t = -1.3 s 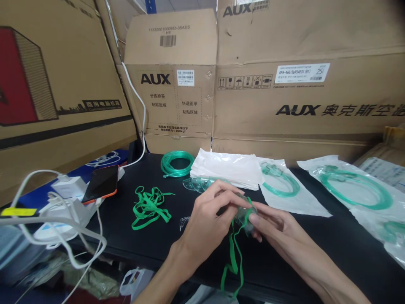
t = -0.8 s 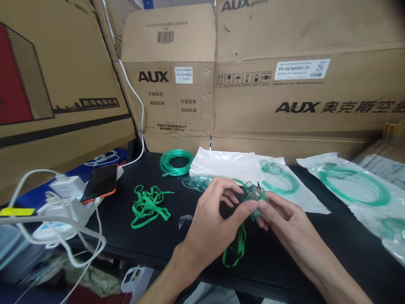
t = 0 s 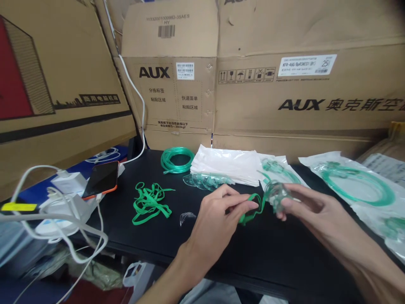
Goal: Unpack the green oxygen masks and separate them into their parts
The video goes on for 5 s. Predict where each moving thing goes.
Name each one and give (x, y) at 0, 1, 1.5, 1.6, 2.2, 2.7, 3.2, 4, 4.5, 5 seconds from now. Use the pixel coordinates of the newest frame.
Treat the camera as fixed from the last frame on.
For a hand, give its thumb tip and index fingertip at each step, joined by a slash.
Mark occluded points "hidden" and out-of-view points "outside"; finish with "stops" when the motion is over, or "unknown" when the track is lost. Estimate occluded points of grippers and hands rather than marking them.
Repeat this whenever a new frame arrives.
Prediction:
clear green oxygen mask: (277, 196) hidden hidden (256, 202) (249, 203) (251, 209) (257, 206) (261, 216) (257, 215) (253, 212)
green elastic strap: (253, 208) (188, 210) (158, 207) hidden hidden hidden hidden hidden hidden hidden
metal nose clip: hidden hidden hidden (249, 200) (242, 200) (245, 208) (250, 200) (251, 212) (243, 211) (197, 230)
left hand: (252, 205)/(258, 204) (194, 174)/(191, 183) (173, 182)/(166, 177) (208, 186)/(204, 186) (243, 195)/(250, 208) (245, 207)/(248, 215) (253, 205)/(254, 207) (258, 223)/(257, 209) (256, 227)/(251, 206) (199, 242)/(206, 224)

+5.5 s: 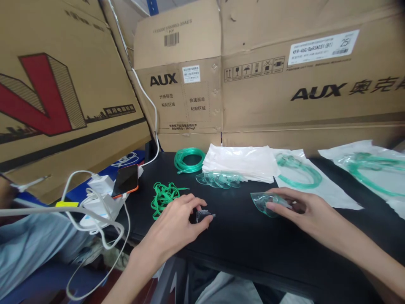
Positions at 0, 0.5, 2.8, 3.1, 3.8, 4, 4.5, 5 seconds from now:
clear green oxygen mask: (268, 203) (259, 173) hidden hidden hidden hidden hidden hidden
white and clear packaging bag: (305, 178) (305, 178) (366, 236) (382, 161) (351, 120) (337, 143) (265, 145) (247, 160)
coiled green oxygen tubing: (299, 173) (299, 173) (354, 224) (372, 159) (346, 123) (332, 140) (333, 205) (310, 218)
clear green oxygen mask: (287, 160) (287, 160) (343, 196) (373, 126) (346, 88) (325, 108) (305, 185) (284, 199)
green elastic strap: hidden hidden (335, 187) (359, 121) (340, 80) (319, 100) (308, 180) (283, 190)
metal nose clip: hidden hidden hidden hidden hidden hidden (293, 185) (273, 198)
left hand: (211, 215)/(207, 208) (203, 211)/(210, 211) (327, 181)/(312, 199) (341, 118)/(327, 158) (297, 76)/(301, 106) (283, 105)/(290, 126) (225, 125)/(229, 141) (237, 163)/(237, 156)
right hand: (268, 204)/(267, 195) (256, 174)/(257, 170) unknown

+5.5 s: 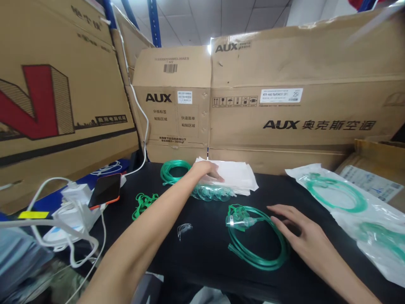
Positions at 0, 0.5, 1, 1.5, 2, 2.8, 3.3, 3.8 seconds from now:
coiled green oxygen tubing: (258, 240) (257, 248) (256, 248) (259, 252) (255, 244) (271, 252) (286, 246) (232, 171)
clear green oxygen mask: (240, 222) (244, 213) (239, 221) (239, 230) (224, 229) (214, 215) stops
green elastic strap: (237, 210) (241, 202) (239, 210) (244, 226) (226, 226) (223, 204) stops
metal nose clip: (232, 221) (236, 209) hidden hidden hidden hidden hidden hidden
left hand: (222, 174)/(219, 169) (252, 224)/(242, 238) (252, 232)/(246, 224) (234, 242)/(247, 226) (228, 233)/(232, 219) (277, 225)/(274, 214) (289, 228)/(277, 218) (222, 155)/(222, 153)
right hand: (270, 218)/(265, 208) (257, 221)/(254, 224) (255, 229)/(252, 232) (252, 229)/(248, 244) (253, 221)/(248, 231) (278, 225)/(277, 227) (297, 230)/(296, 225) (250, 170)/(243, 169)

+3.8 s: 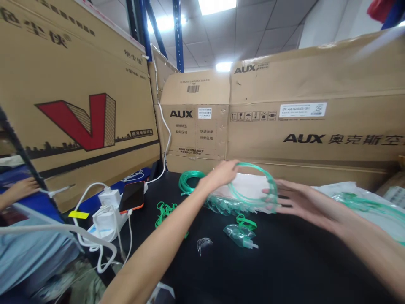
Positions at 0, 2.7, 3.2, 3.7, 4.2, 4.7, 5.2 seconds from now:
coiled green oxygen tubing: (252, 185) (198, 181) (198, 181) (198, 181) hidden hidden hidden
clear green oxygen mask: (240, 236) (254, 235) (250, 231) (246, 230) (266, 234) (268, 232) (295, 229)
green elastic strap: (246, 223) (246, 223) (246, 223) (246, 217) (267, 256) (264, 253) (274, 236)
metal nose clip: hidden (236, 230) (231, 225) (247, 229) (268, 235) (271, 231) (301, 224)
left hand: (242, 169)/(242, 167) (247, 239)/(238, 240) (247, 241)/(235, 238) (252, 229)/(248, 223) (269, 242)/(269, 224) (261, 245)/(267, 231) (254, 236)/(255, 243)

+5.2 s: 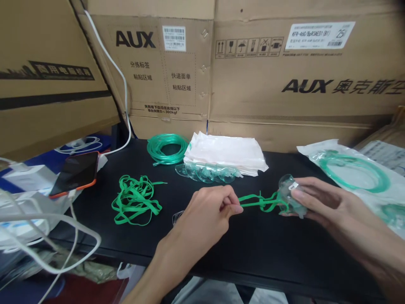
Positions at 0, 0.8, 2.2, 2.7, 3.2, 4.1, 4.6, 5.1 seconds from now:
clear green oxygen mask: (292, 195) (288, 197) (287, 199) (280, 208) (287, 200) (256, 195) (259, 202) (259, 200)
green elastic strap: (261, 202) (262, 202) (257, 209) (237, 209) (139, 205) hidden hidden hidden
metal nose clip: (293, 187) hidden hidden hidden hidden (249, 191) (249, 202) (250, 193)
left hand: (240, 205)/(240, 213) (248, 200)/(247, 199) (269, 229)/(251, 215) (257, 227)/(254, 224) (144, 171)/(143, 182) (248, 189)/(256, 202) (246, 200)/(248, 194) (250, 199)/(253, 204)
right hand: (290, 193)/(283, 184) (283, 200)/(276, 186) (280, 199)/(279, 194) (274, 196)/(263, 198) (285, 189)/(271, 194) (253, 197)/(244, 182) (252, 201)/(244, 187) (254, 199)/(244, 186)

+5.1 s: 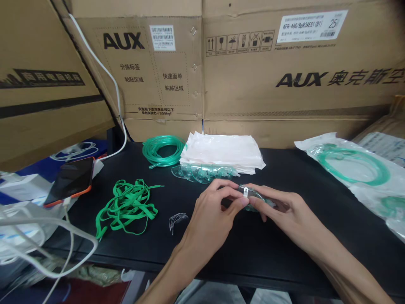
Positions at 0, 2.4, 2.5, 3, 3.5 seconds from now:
clear green oxygen mask: (255, 199) (253, 205) (253, 205) (257, 191) (230, 169)
metal nose clip: (246, 193) (178, 222) (178, 221) (177, 216) hidden
left hand: (245, 200)/(249, 204) (178, 226)/(174, 221) (179, 227)/(174, 222) (170, 218)/(177, 217) (214, 170)/(216, 164)

